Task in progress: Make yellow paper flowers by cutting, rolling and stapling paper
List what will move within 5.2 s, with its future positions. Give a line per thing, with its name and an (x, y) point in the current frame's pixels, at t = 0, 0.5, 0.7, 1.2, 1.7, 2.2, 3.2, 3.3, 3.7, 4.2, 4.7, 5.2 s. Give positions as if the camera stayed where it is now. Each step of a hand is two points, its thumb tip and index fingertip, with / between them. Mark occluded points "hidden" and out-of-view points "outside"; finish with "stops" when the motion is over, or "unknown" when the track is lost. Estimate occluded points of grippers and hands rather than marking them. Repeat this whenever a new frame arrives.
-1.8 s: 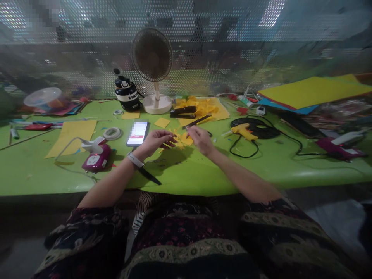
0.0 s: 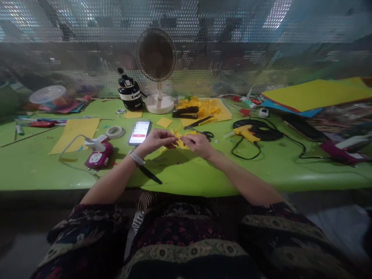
right hand: (181, 138)/(187, 148) (180, 139)/(186, 148) (180, 137)/(186, 148) (179, 140)/(186, 149) (180, 137)/(183, 148) (180, 138)/(179, 142) (179, 139)/(179, 139) (180, 138)/(180, 139) (179, 140)/(179, 141) (179, 140)/(179, 139) stops

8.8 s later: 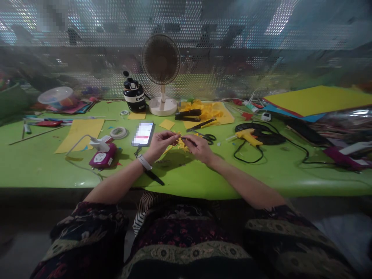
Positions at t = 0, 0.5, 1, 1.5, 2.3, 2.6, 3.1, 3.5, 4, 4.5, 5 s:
dark blue pen: (190, 141) (190, 141) (193, 138) (191, 138) (194, 136) (196, 134) (189, 145) (188, 147) (193, 140) (194, 138) (195, 137)
yellow paper strip: (180, 138) (180, 138) (167, 125) (179, 136) (181, 139) (183, 139) hidden hidden hidden hidden hidden
left hand: (179, 137)/(178, 138) (179, 137)/(178, 138) (169, 124)/(168, 129) (178, 134)/(177, 139) (180, 134)/(184, 137) (179, 135)/(179, 139) (164, 123)/(161, 133) (165, 122)/(163, 133) (182, 137)/(182, 139) (182, 142)/(183, 142) (184, 145)/(185, 145)
right hand: (183, 141)/(180, 140) (183, 142)/(180, 140) (186, 139)/(188, 140) (182, 140)/(183, 140) (184, 140)/(188, 141) (186, 136)/(191, 138) (180, 149)/(183, 148) (183, 150)/(183, 151) (181, 140)/(186, 142) (182, 140)/(185, 140) (184, 138)/(188, 139)

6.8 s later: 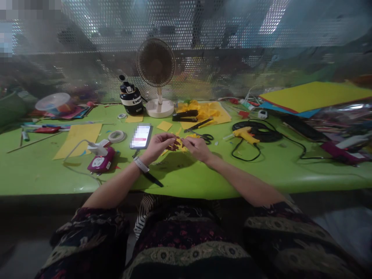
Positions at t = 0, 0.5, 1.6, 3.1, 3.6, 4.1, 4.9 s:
dark blue pen: (189, 143) (190, 142) (189, 143) (185, 147) (189, 142) (190, 142) (191, 130)
yellow paper strip: hidden hidden hidden (181, 147) (181, 146) (180, 146) (175, 137)
left hand: (176, 139)/(177, 140) (177, 139)/(177, 140) (176, 140)/(176, 141) (161, 125)/(165, 129) (179, 147)/(179, 148) (180, 149)/(176, 151) (174, 134)/(172, 137)
right hand: (181, 140)/(186, 149) (181, 140)/(185, 149) (181, 142)/(186, 151) (182, 150)/(181, 151) (183, 148)/(184, 149) (183, 147)/(185, 148) (190, 130)/(187, 132)

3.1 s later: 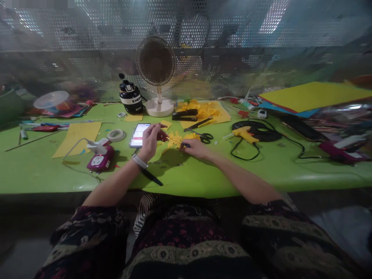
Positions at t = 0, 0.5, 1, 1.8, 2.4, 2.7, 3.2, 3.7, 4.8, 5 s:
dark blue pen: (185, 146) (189, 141) (190, 141) (191, 129) (189, 138) stops
yellow paper strip: (181, 146) (180, 145) (180, 145) (174, 136) (177, 137) stops
left hand: (161, 123)/(165, 128) (178, 146)/(178, 147) (180, 148)/(176, 150) (173, 133)/(172, 136) (176, 135)/(175, 137) stops
right hand: (182, 149)/(181, 150) (182, 147)/(184, 148) (183, 146)/(185, 147) (190, 129)/(187, 131) (182, 137)/(182, 142) (182, 138)/(182, 142) (182, 138)/(182, 142) stops

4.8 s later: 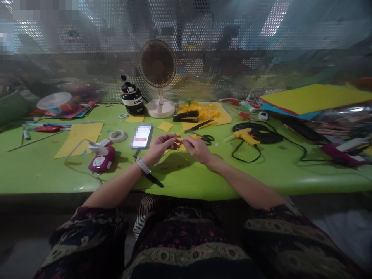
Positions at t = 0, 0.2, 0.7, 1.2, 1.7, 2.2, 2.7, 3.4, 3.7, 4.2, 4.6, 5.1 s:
left hand: (177, 139)/(177, 138) (177, 139)/(177, 139) (176, 139)/(177, 139) (177, 140)/(177, 139) (177, 140)/(177, 139) (177, 139)/(177, 140) (177, 140)/(177, 141) (176, 138)/(175, 141) (173, 134)/(170, 139) (173, 135)/(172, 138) (173, 135)/(170, 140) (174, 136)/(173, 137)

